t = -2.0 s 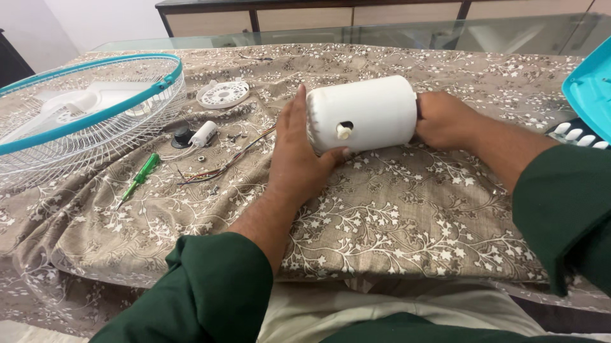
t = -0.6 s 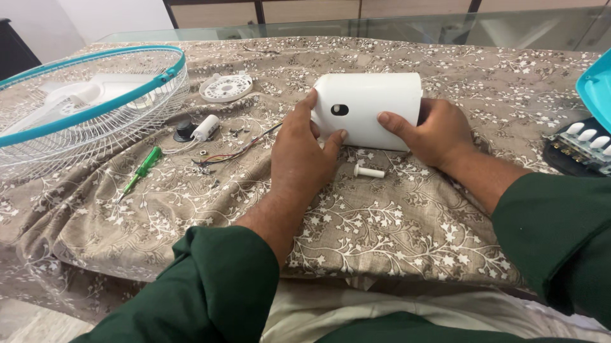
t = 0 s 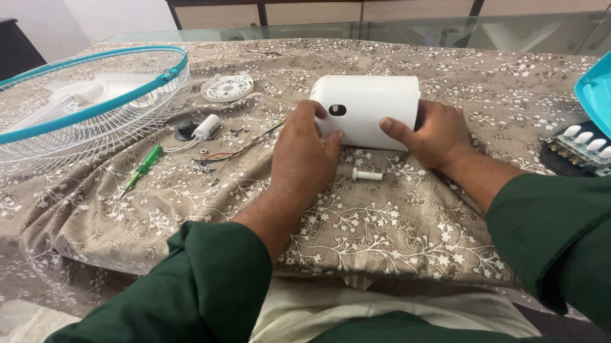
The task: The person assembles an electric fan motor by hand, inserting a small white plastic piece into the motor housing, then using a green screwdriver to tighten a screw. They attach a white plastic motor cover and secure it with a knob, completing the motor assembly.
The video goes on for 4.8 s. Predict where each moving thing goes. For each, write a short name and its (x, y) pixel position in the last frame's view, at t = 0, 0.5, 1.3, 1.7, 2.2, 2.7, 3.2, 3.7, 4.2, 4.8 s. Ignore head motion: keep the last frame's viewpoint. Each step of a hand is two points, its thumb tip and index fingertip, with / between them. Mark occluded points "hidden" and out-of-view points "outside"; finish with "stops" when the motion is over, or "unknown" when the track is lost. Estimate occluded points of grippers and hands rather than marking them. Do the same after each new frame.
small white plastic knob with stem: (367, 175) (367, 175) (337, 119) (332, 117) (331, 115) (336, 119) (338, 112) (340, 120) (338, 112) (339, 113)
left hand: (336, 136)/(320, 116) (343, 151)/(334, 136) (341, 129)/(322, 127) (336, 130)/(319, 125) (342, 123)/(326, 117) (345, 133)/(323, 95) (349, 115)/(340, 122) (349, 128)/(345, 115) (353, 110)/(334, 127) (329, 94)/(337, 132)

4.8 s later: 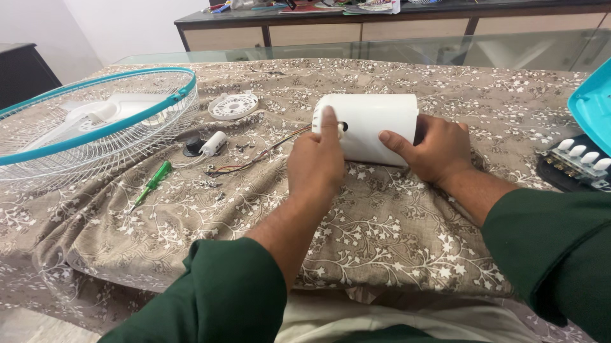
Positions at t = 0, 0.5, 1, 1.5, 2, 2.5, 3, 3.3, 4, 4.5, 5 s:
left hand: (330, 113)/(338, 147) (337, 120)/(358, 152) (335, 118)/(354, 146) (330, 119)/(358, 141) (328, 125)/(357, 148) (330, 123)/(351, 152) (338, 124)/(349, 148) (329, 125)/(348, 147) (327, 125)/(344, 146) (331, 118)/(347, 145) (336, 119)/(357, 142)

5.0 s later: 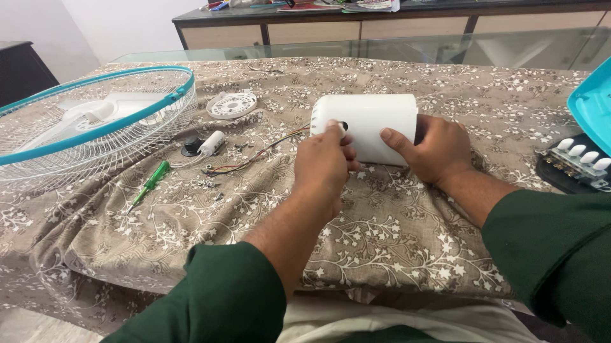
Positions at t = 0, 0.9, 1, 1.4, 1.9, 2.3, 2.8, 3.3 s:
left hand: (334, 120)/(355, 143) (325, 127)/(343, 144) (327, 122)/(345, 149) (322, 121)/(352, 148) (333, 122)/(351, 146) (331, 124)/(350, 144) (327, 127)/(356, 139) (325, 123)/(359, 144)

